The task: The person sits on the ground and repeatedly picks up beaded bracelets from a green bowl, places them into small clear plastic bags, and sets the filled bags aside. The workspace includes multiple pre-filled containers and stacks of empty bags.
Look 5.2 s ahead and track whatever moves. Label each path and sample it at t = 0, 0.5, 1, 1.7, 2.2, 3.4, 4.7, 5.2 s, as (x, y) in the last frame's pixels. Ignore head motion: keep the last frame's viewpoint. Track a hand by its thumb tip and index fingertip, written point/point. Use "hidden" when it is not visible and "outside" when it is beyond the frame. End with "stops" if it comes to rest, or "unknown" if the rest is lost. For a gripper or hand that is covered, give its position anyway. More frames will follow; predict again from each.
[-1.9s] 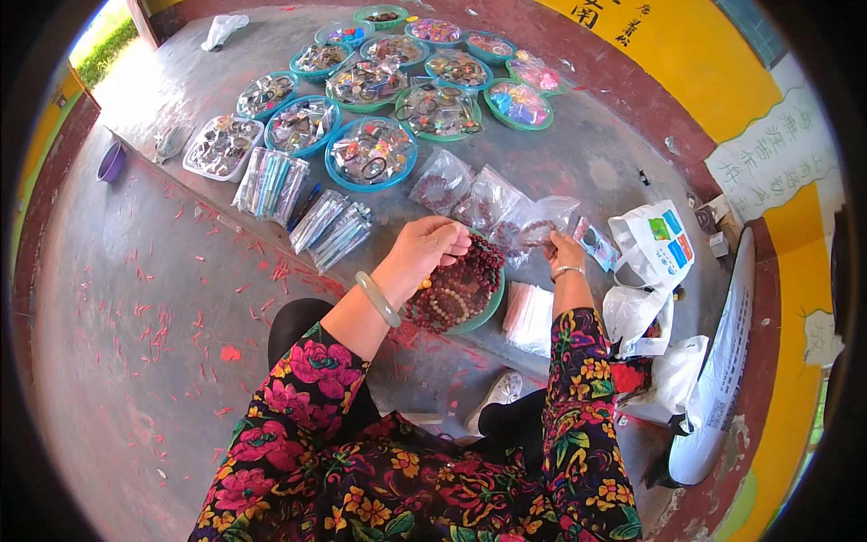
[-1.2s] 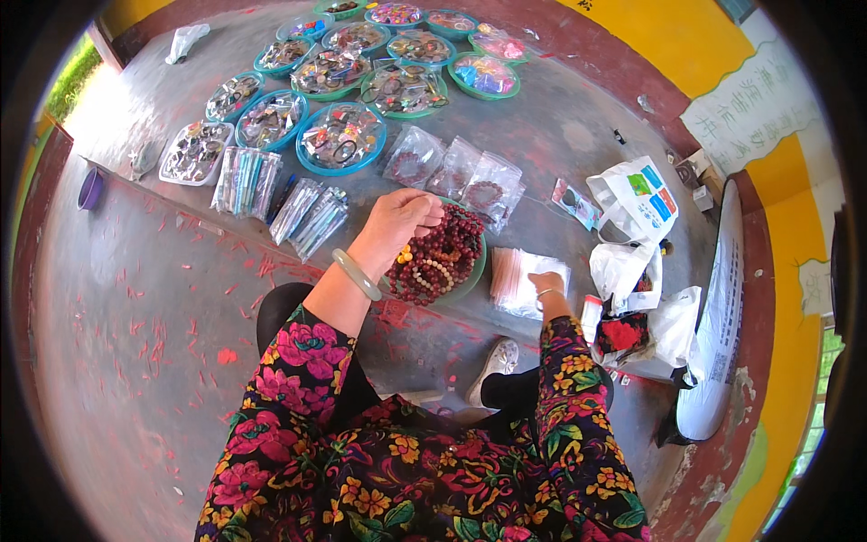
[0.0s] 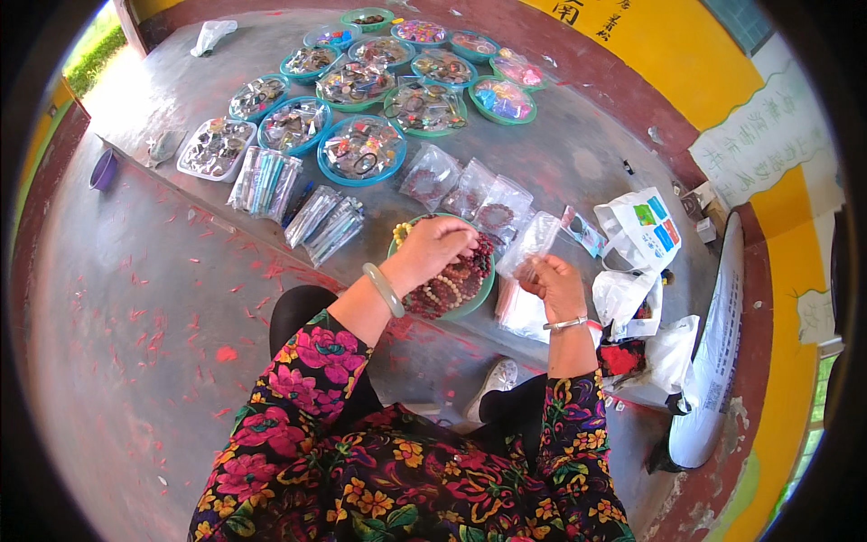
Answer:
small clear zip bag: (528, 247) (467, 224) (470, 221) (478, 235) (478, 243) (438, 231) (442, 263) (460, 262)
left hand: (468, 232)/(475, 236) (476, 244)/(476, 242) (470, 241)/(471, 243) (471, 241)/(476, 243) (470, 250)/(473, 253) (429, 210)/(421, 211) (438, 230)/(432, 234) (453, 227)/(450, 238)
right hand: (536, 258)/(527, 260) (484, 247)/(483, 249) (480, 252)/(479, 254) (488, 245)/(484, 249) (488, 250)/(488, 252) (476, 244)/(481, 240) (509, 249)/(505, 242) (500, 260)/(495, 252)

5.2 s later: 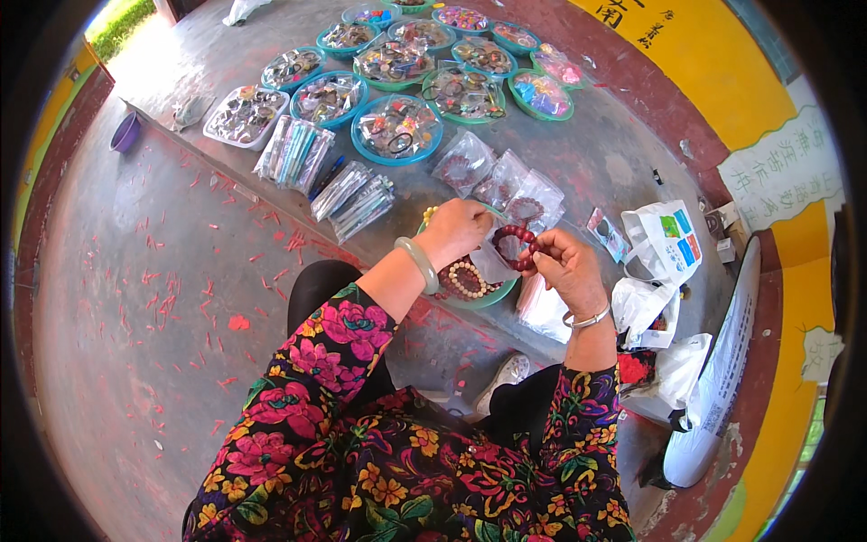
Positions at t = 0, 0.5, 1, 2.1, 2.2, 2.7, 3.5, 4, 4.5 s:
small clear zip bag: (493, 252) (495, 246) (491, 238) (502, 235) (511, 229) (549, 231) (559, 231) (517, 175) (503, 179)
dark red bead bracelet: (515, 247) (506, 248) (495, 246) (495, 251) (503, 247) (530, 266) (545, 245) (517, 183) (499, 188)
left hand: (490, 216)/(485, 227) (497, 226)/(495, 231) (487, 205)/(488, 216) (485, 203)/(478, 212) (492, 200)/(485, 212) (511, 269)/(527, 250) (495, 277)/(485, 269) (489, 283)/(478, 276) (480, 274)/(467, 268)
right hand: (537, 254)/(531, 246) (520, 252)/(517, 247) (512, 258)/(513, 266) (544, 246)/(543, 256) (555, 241)/(551, 248) (615, 228)/(600, 225) (561, 242)/(560, 241) (534, 183)/(532, 187) (570, 241)/(566, 242)

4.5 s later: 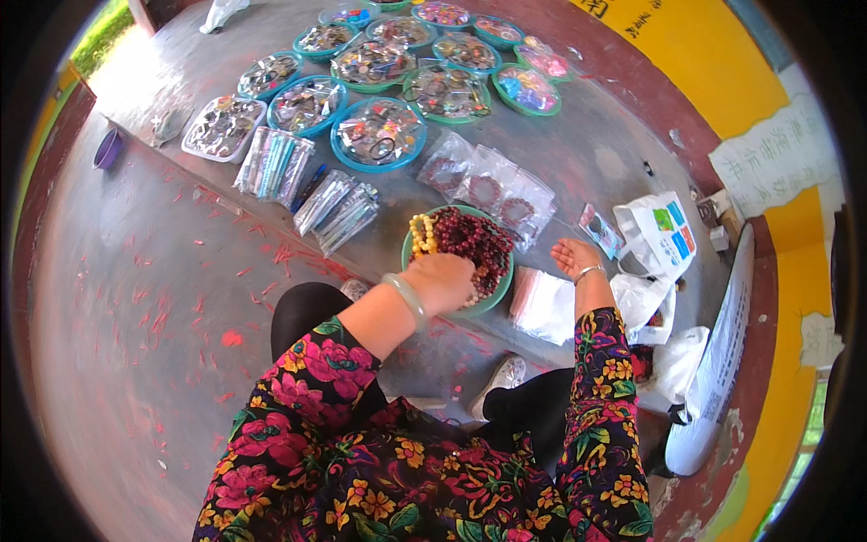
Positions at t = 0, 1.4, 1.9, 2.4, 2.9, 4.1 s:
small clear zip bag: hidden (559, 302) (559, 303) (541, 264) (494, 267) (504, 244)
left hand: (473, 286)/(459, 280) (470, 271)/(456, 266) (471, 272)/(459, 266) (498, 262)/(494, 243) (495, 267)/(497, 249) (503, 253)/(506, 255)
right hand: (564, 242)/(560, 243) (532, 304)/(530, 311) (540, 305)/(539, 309) (550, 271)/(541, 275) (511, 278)/(515, 279) (510, 267)/(517, 271)

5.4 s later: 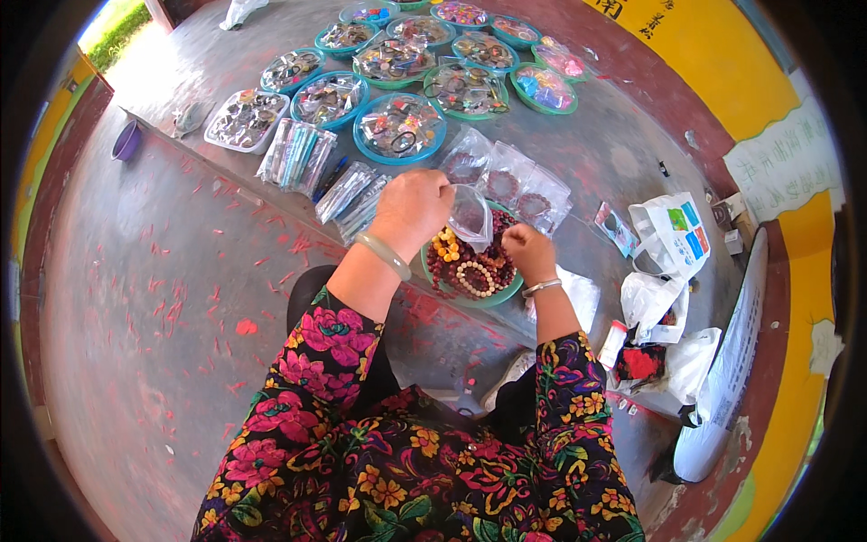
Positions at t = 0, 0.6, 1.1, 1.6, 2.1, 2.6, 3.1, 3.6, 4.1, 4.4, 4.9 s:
small clear zip bag: (470, 218) (464, 216) (491, 245) (511, 260) (499, 250) (502, 220) (519, 209) (603, 220) (565, 218) (545, 200) (545, 200)
dark red bead bracelet: hidden (505, 255) (537, 229) (514, 245) (515, 229) (494, 242) (511, 239) (587, 235) (554, 226) (537, 207) (537, 207)
left hand: (450, 190)/(442, 191) (441, 189)/(432, 193) (473, 217)/(464, 218) (492, 229)/(485, 228) (496, 222)/(489, 231) (477, 176)/(483, 187) (504, 228)/(511, 223) (482, 220)/(476, 213) (451, 175)/(458, 173) (459, 178)/(467, 175) (465, 179)/(474, 178)
right hand: (507, 239)/(507, 237) (511, 249)/(519, 248) (566, 232)/(566, 221) (534, 250)/(534, 238) (540, 245)/(537, 230) (503, 253)/(501, 238) (544, 228)/(533, 222) (596, 236)/(594, 232) (568, 219)/(566, 218) (568, 229)/(566, 234) (577, 282)/(578, 287)

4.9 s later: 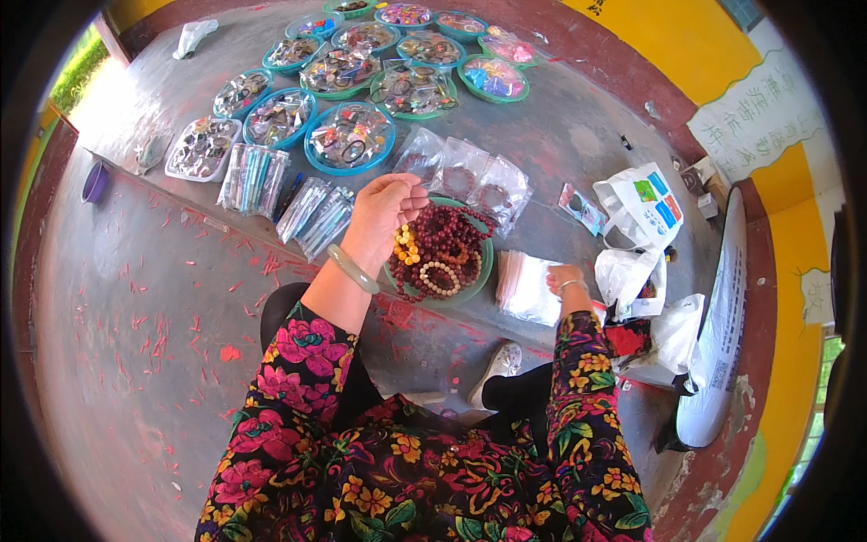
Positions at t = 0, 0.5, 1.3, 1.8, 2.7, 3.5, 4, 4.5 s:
small clear zip bag: hidden (544, 281) (503, 295) (424, 279) (416, 265) (352, 260) (324, 290) (371, 309)
left hand: (410, 181)/(421, 178) (413, 185)/(423, 183) (461, 286)/(472, 248) (375, 242)/(386, 239) (372, 226)/(379, 228) (305, 253)/(319, 250) (299, 286)/(310, 281) (360, 309)/(367, 307)
right hand: (549, 268)/(550, 272) (525, 290)/(529, 291) (527, 308)/(509, 302) (597, 352)/(586, 344) (626, 411)/(617, 402) (454, 292)/(453, 288) (439, 241)/(442, 230) (392, 311)/(387, 305)

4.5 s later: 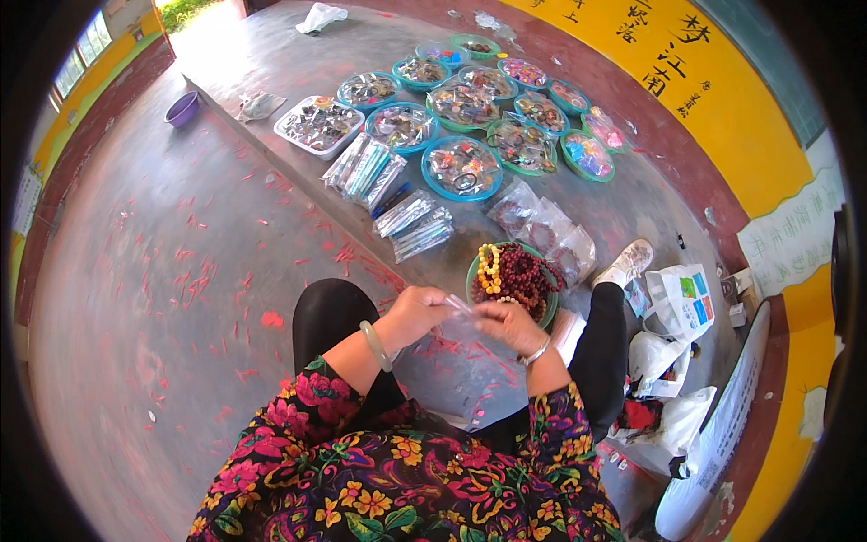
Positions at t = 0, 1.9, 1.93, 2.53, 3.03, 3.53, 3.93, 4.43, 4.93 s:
small clear zip bag: (461, 314) (493, 339) (495, 338) (491, 353) (493, 364) (488, 343) (483, 308) (484, 312) (481, 345)
dark red bead bracelet: hidden hidden hidden hidden hidden hidden (518, 272) (540, 292) (514, 327)
left hand: (454, 312)/(457, 312) (491, 347)/(492, 348) (491, 346)/(492, 347) (497, 349)/(492, 313) (481, 357)/(487, 352) (471, 337)/(474, 334) (469, 301)/(470, 300) (470, 305)/(471, 305) (483, 323)/(484, 321)
right hand: (479, 322)/(472, 316) (503, 349)/(501, 353) (506, 348)/(503, 351) (498, 360)/(500, 358) (501, 365)/(502, 362) (504, 350)/(504, 341) (511, 282)/(517, 269) (540, 290)/(546, 284) (530, 338)/(534, 324)

